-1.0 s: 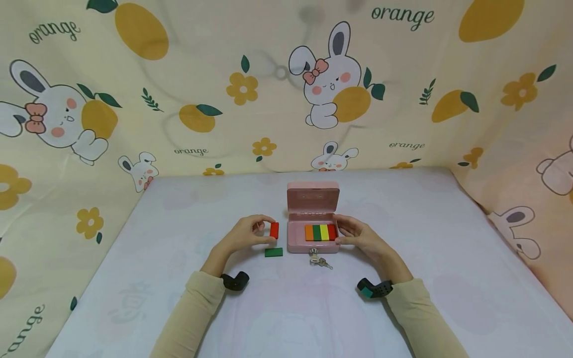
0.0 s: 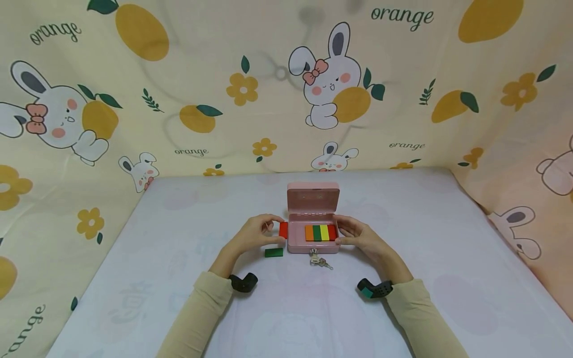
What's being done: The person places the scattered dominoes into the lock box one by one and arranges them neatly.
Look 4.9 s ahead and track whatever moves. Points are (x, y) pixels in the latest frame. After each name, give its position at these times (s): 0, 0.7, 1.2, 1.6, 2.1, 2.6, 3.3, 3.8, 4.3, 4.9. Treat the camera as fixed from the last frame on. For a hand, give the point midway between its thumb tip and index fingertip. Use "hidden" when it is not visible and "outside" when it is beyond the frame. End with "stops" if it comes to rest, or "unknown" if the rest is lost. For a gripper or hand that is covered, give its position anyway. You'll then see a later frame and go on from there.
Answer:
red domino: (284, 230) (290, 230) (295, 230) (299, 231) stops
left hand: (290, 232) (297, 232) (301, 232) (306, 233) stops

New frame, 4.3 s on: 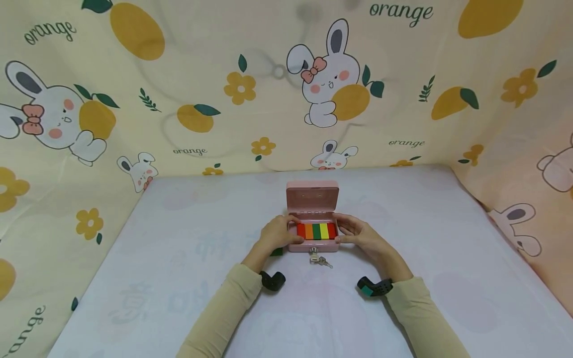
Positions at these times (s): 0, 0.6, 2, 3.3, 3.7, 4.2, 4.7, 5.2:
left hand: (308, 231) (308, 231) (301, 228) (284, 249) (279, 252) (274, 248) (274, 250) (280, 251)

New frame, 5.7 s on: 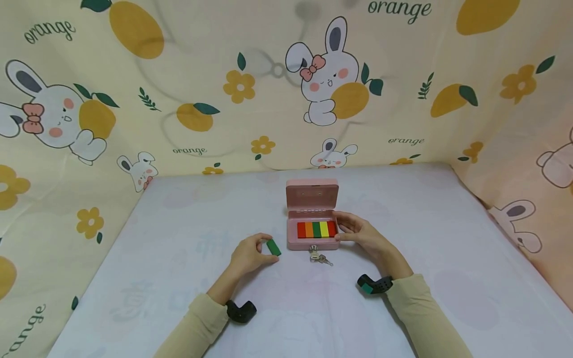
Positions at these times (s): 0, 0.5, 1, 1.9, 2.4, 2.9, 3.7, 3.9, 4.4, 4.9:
green domino: (273, 248) (273, 248) (274, 247) (276, 244) (279, 239) (280, 236) (285, 232) (287, 231) (288, 229) (291, 227)
left hand: (280, 249) (279, 249) (280, 248) (282, 245) (285, 241) (287, 237) (292, 232) (293, 231) (295, 229) (298, 227)

